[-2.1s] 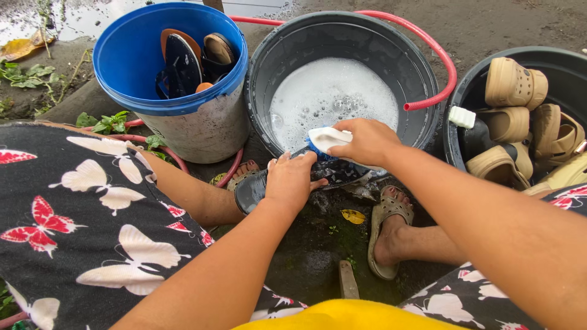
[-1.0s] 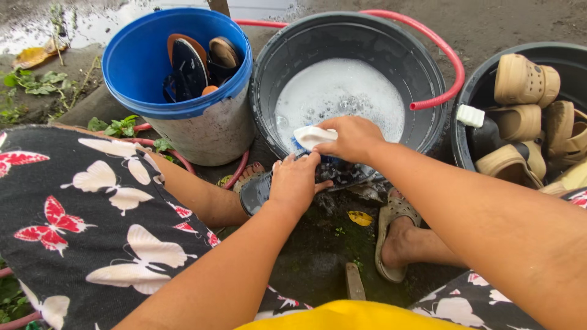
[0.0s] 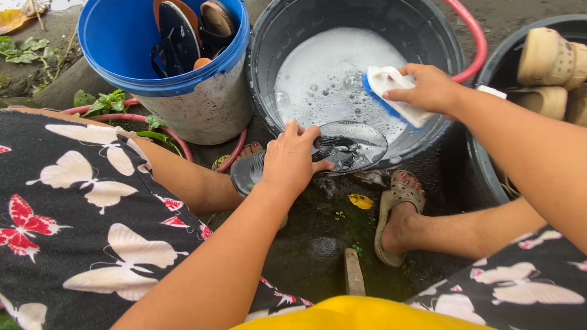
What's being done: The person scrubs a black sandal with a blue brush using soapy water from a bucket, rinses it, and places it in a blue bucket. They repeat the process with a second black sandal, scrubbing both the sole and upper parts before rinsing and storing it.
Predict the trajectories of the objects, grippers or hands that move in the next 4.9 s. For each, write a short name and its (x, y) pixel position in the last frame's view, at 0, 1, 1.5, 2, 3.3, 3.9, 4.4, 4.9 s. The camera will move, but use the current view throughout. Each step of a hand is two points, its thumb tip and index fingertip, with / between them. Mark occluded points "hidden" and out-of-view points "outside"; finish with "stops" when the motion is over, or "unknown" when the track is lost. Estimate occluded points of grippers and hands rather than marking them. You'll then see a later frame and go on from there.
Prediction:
black flip-flop sandal: (312, 156) (304, 141) (299, 145) (300, 144) (298, 142) (292, 139) (298, 139) (310, 138)
white scrub brush with blue bristles: (396, 96) (363, 127) (317, 123) (328, 128) (381, 129) (363, 121) (377, 117) (360, 108)
left hand: (330, 165)/(315, 137) (305, 160)/(311, 133) (299, 160)/(306, 148) (300, 162)/(306, 150) (300, 157)/(305, 149) (295, 154)/(300, 146) (298, 151)/(304, 147) (302, 158)/(311, 149)
right hand: (392, 101)/(396, 83) (353, 142)/(359, 112) (321, 133)/(323, 110) (336, 139)/(333, 114) (362, 138)/(371, 110) (349, 133)/(358, 106) (365, 117)/(373, 99) (364, 97)/(364, 113)

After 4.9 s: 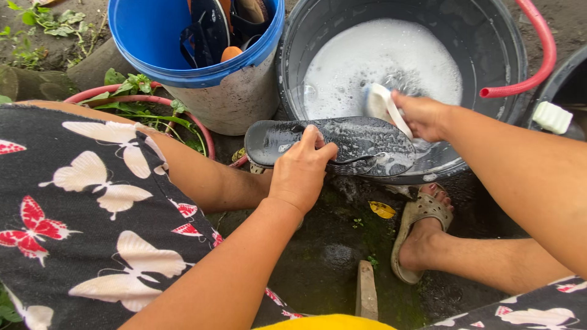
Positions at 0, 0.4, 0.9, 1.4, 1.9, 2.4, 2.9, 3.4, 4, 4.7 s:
black flip-flop sandal: (330, 145) (322, 146) (316, 152) (324, 151) (325, 145) (331, 136) (333, 152) (329, 153) (337, 156) (341, 161)
white scrub brush with blue bristles: (385, 110) (347, 128) (328, 120) (338, 124) (428, 120) (396, 119) (348, 170) (349, 185) (353, 169) (347, 158)
left hand: (320, 166)/(330, 158) (318, 164)/(327, 155) (314, 164)/(322, 159) (321, 164)/(328, 152) (319, 141)/(308, 129) (312, 129)/(296, 133) (320, 159)/(295, 133) (315, 159)/(293, 134) (327, 158)/(303, 137) (322, 152)/(308, 134)
right hand: (391, 99)/(389, 115) (348, 138)/(356, 102) (328, 135)/(333, 108) (336, 134)/(342, 105) (423, 119)/(425, 99) (397, 122)/(400, 105) (339, 181)/(354, 128) (342, 196)/(350, 144) (352, 181)/(363, 134) (338, 169)/(346, 121)

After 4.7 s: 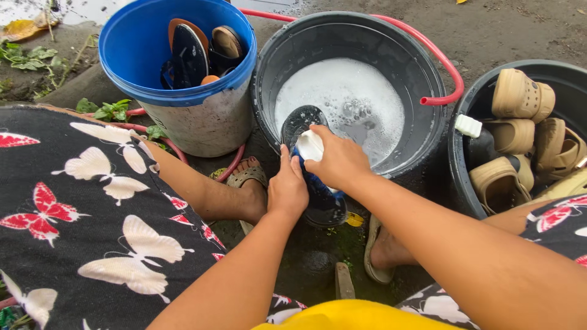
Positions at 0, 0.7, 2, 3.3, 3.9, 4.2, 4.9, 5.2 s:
black flip-flop sandal: (311, 165) (301, 151) (329, 171) (316, 166) (320, 157) (326, 136) (302, 122) (302, 152)
white scrub brush with blue bristles: (316, 159) (339, 173) (388, 128) (372, 134) (373, 154) (364, 149) (375, 103) (358, 126)
left hand: (295, 156)/(281, 143) (299, 151)/(280, 160) (325, 160)/(315, 190) (308, 165)/(315, 179) (314, 146)/(299, 162) (295, 155)/(294, 135) (280, 134)/(277, 123) (295, 155)/(295, 143)
right hand: (309, 168)/(313, 128) (331, 168)/(349, 134) (370, 133)/(391, 98) (358, 141)/(369, 113) (360, 124)/(357, 118) (364, 115)/(360, 120) (388, 85)/(382, 106) (357, 96)/(364, 106)

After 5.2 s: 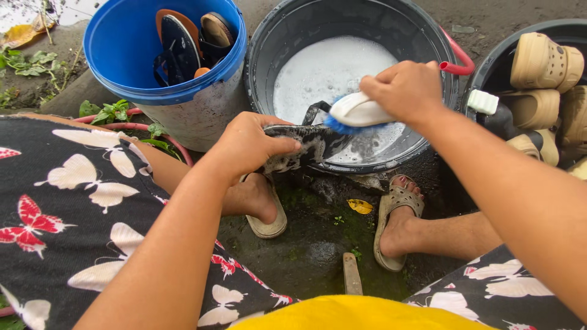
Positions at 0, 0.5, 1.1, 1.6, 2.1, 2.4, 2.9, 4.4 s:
black flip-flop sandal: (305, 144) (309, 146) (308, 145) (308, 145) (303, 148) (302, 153) (301, 153) (318, 136)
white scrub brush with blue bristles: (364, 112) (388, 110) (380, 111) (385, 109) (361, 111) (325, 130) (336, 124) (401, 105)
left hand: (297, 148)/(298, 135) (296, 154)/(298, 138) (299, 155)/(299, 139) (296, 155)/(297, 141) (295, 157)/(293, 142) (296, 160)/(295, 145) (295, 158)/(294, 144) (301, 146)/(302, 132)
right hand: (360, 80)/(370, 90) (378, 76)/(388, 88) (370, 79)/(382, 89) (369, 78)/(383, 88) (352, 78)/(371, 94) (325, 96)/(339, 109) (337, 93)/(349, 103) (410, 71)/(418, 93)

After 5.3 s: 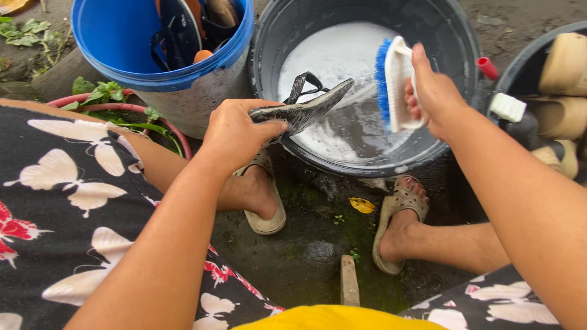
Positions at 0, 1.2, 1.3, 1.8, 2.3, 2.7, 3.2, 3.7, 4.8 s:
black flip-flop sandal: (303, 110) (322, 144) (318, 145) (340, 126) (372, 55) (329, 101) (323, 102) (327, 102) (318, 102)
white scrub brush with blue bristles: (397, 84) (388, 127) (367, 131) (426, 122) (465, 32) (379, 57) (368, 116) (334, 55) (349, 76)
left hand: (286, 128)/(286, 108) (307, 158)/(308, 137) (306, 155)/(307, 135) (306, 149)/(311, 126) (350, 35)/(336, 10) (327, 80)/(328, 63) (316, 85)/(316, 70) (325, 90)/(320, 75) (314, 88)/(308, 72)
right hand: (415, 47)/(405, 89) (369, 121)/(404, 131) (359, 130)/(391, 139) (414, 84)/(417, 113) (433, 8)/outside (357, 78)/(368, 69) (370, 111)/(369, 112) (350, 27)/(349, 46) (352, 40)/(357, 75)

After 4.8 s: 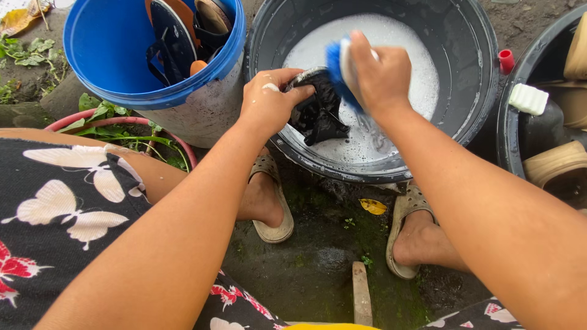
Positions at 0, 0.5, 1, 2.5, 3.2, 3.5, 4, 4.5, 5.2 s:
black flip-flop sandal: (316, 105) (318, 104) (318, 112) (341, 104) (347, 103) (346, 98) (344, 108) (345, 107) (342, 93)
white scrub brush with blue bristles: (349, 75) (387, 117) (309, 52) (387, 118) (358, 58) (375, 57) (339, 57) (342, 61) (387, 65)
left hand: (311, 91)/(304, 73) (307, 90)/(300, 74) (311, 91)/(301, 78) (319, 98)/(312, 82) (351, 94)/(337, 87) (350, 91)/(342, 78) (354, 85)/(339, 73) (348, 91)/(333, 82) (337, 85)/(330, 70)
right hand: (350, 35)/(358, 72) (381, 97)/(389, 107) (336, 22)/(349, 66) (390, 111)/(385, 112) (373, 30)/(384, 45) (382, 24)/(388, 41) (354, 18)/(364, 34) (359, 25)/(369, 40) (378, 20)/(381, 40)

